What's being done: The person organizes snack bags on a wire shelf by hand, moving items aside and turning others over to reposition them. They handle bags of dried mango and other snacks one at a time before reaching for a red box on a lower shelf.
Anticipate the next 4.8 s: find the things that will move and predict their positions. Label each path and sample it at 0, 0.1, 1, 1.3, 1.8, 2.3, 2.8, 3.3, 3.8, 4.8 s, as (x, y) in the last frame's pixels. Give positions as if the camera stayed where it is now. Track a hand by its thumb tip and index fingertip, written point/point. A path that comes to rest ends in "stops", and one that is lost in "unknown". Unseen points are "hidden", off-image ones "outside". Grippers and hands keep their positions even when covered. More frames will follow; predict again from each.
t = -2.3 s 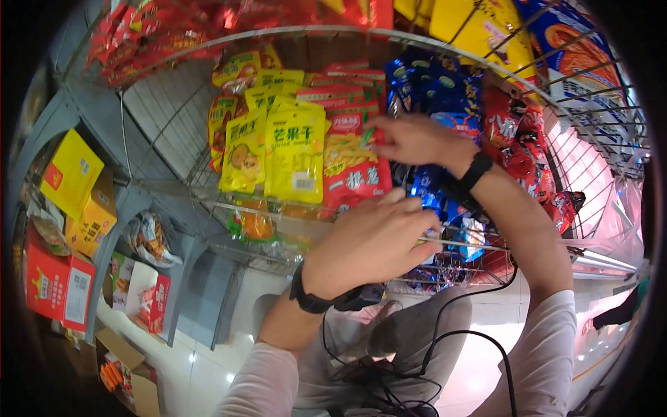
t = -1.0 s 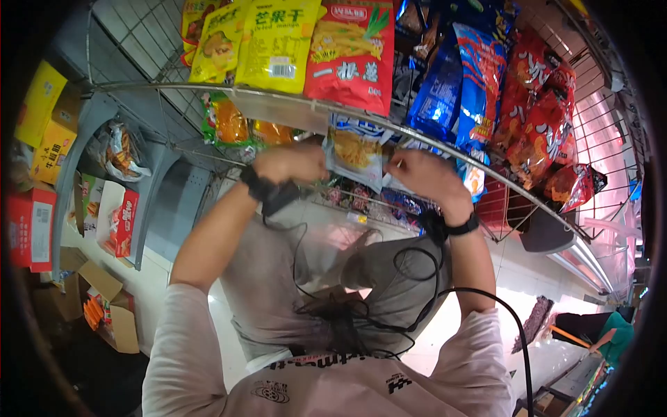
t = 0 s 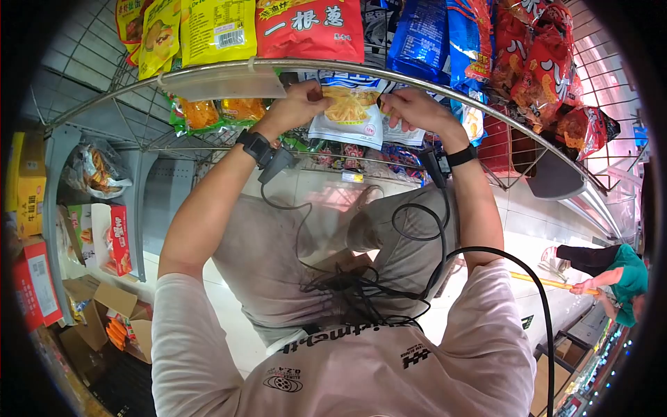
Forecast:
white and blue potato snack bag: (348, 108) (349, 109) (345, 108) (345, 107) (333, 106) (329, 105) (328, 104) (333, 104) (343, 107) (351, 107)
white and blue potato snack bag: (404, 125) (404, 125) (404, 125) (404, 125) (400, 118) (405, 112) (405, 110) (395, 107) (398, 108) (398, 113)
left hand: (331, 103)/(318, 100) (330, 103)/(317, 100) (330, 107)/(327, 97) (330, 111)/(330, 98) (317, 98)/(317, 90) (314, 102)/(311, 93) (306, 113)/(307, 99) (305, 110)/(311, 99) (319, 114)/(326, 101) (324, 118)/(324, 107)
right hand: (382, 97)/(388, 113) (381, 94)/(386, 111) (377, 99)/(383, 110) (380, 97)/(384, 107) (386, 94)/(391, 106) (411, 110)/(431, 122) (413, 107)/(425, 115) (406, 100)/(421, 107) (399, 93)/(407, 100) (396, 101)/(409, 112)

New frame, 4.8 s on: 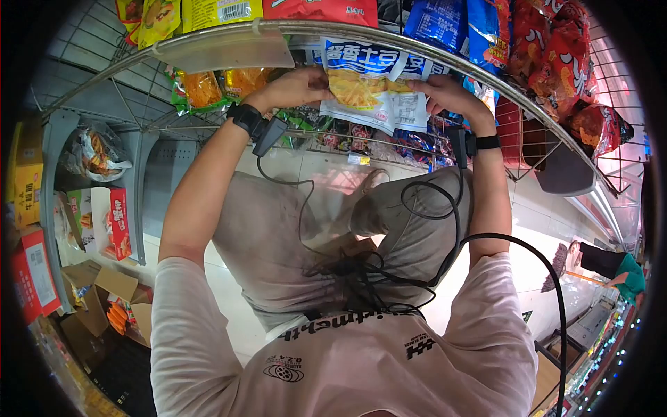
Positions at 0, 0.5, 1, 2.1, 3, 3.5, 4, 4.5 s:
white and blue potato snack bag: (360, 87) (372, 88) (381, 91) stops
white and blue potato snack bag: (409, 95) (417, 101) (422, 104) stops
white and blue potato snack bag: (320, 59) (320, 59) (325, 73) (324, 78) (334, 81) stops
left hand: (331, 97)/(331, 86) (341, 98)/(339, 90) (341, 97)/(345, 92) (325, 93)/(328, 81) (323, 81)/(324, 75) (349, 88)/(339, 77) (347, 91)/(335, 76) (337, 78)/(327, 76)
right hand: (407, 82)/(420, 95) (410, 82)/(423, 94) (418, 82)/(422, 90) (424, 77)/(426, 85) (423, 79)/(428, 81) (426, 74)/(431, 80) (427, 73)/(431, 80) (430, 66)/(433, 72)

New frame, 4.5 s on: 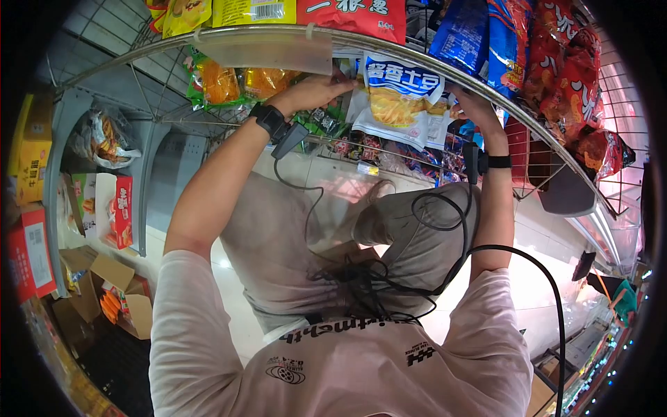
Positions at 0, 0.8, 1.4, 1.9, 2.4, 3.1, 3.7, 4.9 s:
left hand: (357, 88)/(346, 85) (362, 98)/(359, 93) (340, 99)/(352, 91) (339, 87)/(348, 83) (328, 55)/(323, 50) (328, 62)/(327, 51) (328, 58)/(330, 49) (331, 62)/(331, 51)
right hand: (446, 84)/(448, 89) (453, 81)/(456, 89) (466, 88)/(474, 81) (469, 92)/(474, 87) (472, 82)/(474, 77) (466, 84)/(467, 80) (467, 83)/(471, 76) (462, 82)/(471, 76)

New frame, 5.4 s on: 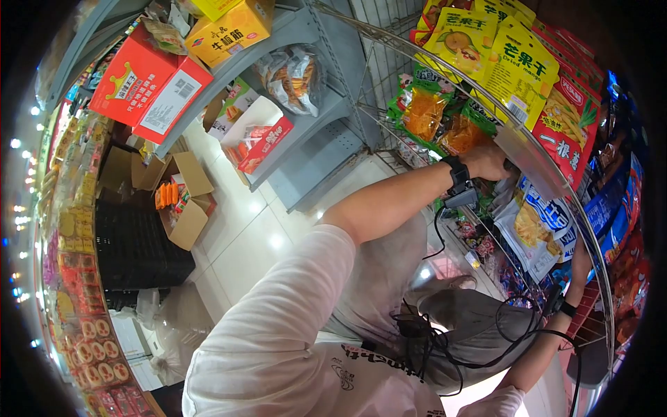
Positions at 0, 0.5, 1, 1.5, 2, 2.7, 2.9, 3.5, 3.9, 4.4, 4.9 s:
white and blue potato snack bag: (551, 250) (553, 251) (552, 250) (553, 252) (555, 254) (563, 256) (564, 256) (562, 261) (580, 277) stops
orange snack packet with green edges: (465, 133) (465, 133) (463, 133) (446, 121) (450, 122) (447, 131) stops
left hand: (511, 170)/(514, 160) (505, 175)/(508, 163) (496, 171)/(498, 158) (486, 146)/(484, 134) (490, 161)/(489, 148) (488, 199)/(487, 190) (492, 201)/(487, 194) (487, 201)/(483, 194) (489, 198)/(485, 194) (496, 200)/(491, 197) (496, 202)/(492, 199)
right hand: (579, 234)/(583, 232) (577, 232)/(586, 229) (577, 233)/(582, 229) (577, 232)/(580, 228) (571, 239)/(575, 237) (572, 247)/(570, 245) (571, 248)/(570, 246) (563, 256)/(567, 243) (558, 253)/(562, 233) (565, 241)/(565, 228) (557, 238)/(557, 226)

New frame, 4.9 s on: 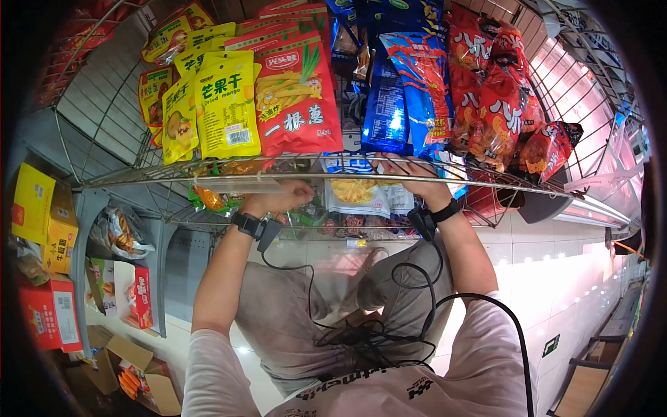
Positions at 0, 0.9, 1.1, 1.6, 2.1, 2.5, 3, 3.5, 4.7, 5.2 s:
dark blue foil snack bag: (386, 106) (386, 103) (386, 102) (386, 98) (387, 93) (387, 90) (385, 90) (379, 96) stops
right hand: (383, 172)/(377, 162) (383, 150)/(371, 167) (383, 149)/(372, 166) (383, 144)/(376, 162) (386, 135)/(376, 160) (388, 133)/(378, 159) (387, 127)/(375, 158) (382, 136)/(379, 164) (396, 158)/(390, 159) (392, 156)/(388, 154)

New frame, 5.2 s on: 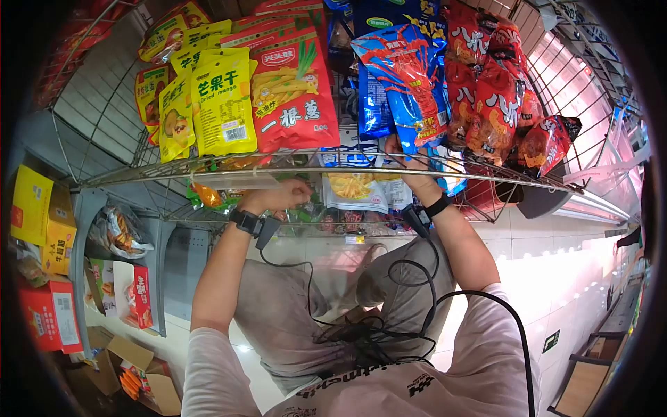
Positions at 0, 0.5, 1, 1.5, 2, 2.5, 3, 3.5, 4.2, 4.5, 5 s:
dark blue foil snack bag: (374, 96) (371, 96) (370, 97) (371, 98) (370, 88) (367, 84) (364, 84) stops
left hand: (308, 198)/(308, 196) (309, 199)/(308, 196) (308, 199)/(306, 198) (308, 200)/(307, 198) (309, 200)/(307, 197) (310, 200)/(307, 198) (309, 200)/(308, 198) (309, 200)/(307, 198) (309, 189)/(313, 187) (311, 186)/(315, 183) (315, 195)/(318, 192)
right hand: (389, 152)/(385, 149) (389, 151)/(386, 154) (393, 169)/(381, 158) (406, 166)/(390, 172) (399, 138)/(374, 156) (395, 129)/(385, 156) (387, 137)/(387, 156) (398, 141)/(368, 164) (380, 173)/(369, 177) (366, 188)/(370, 194) (366, 236)/(366, 228)

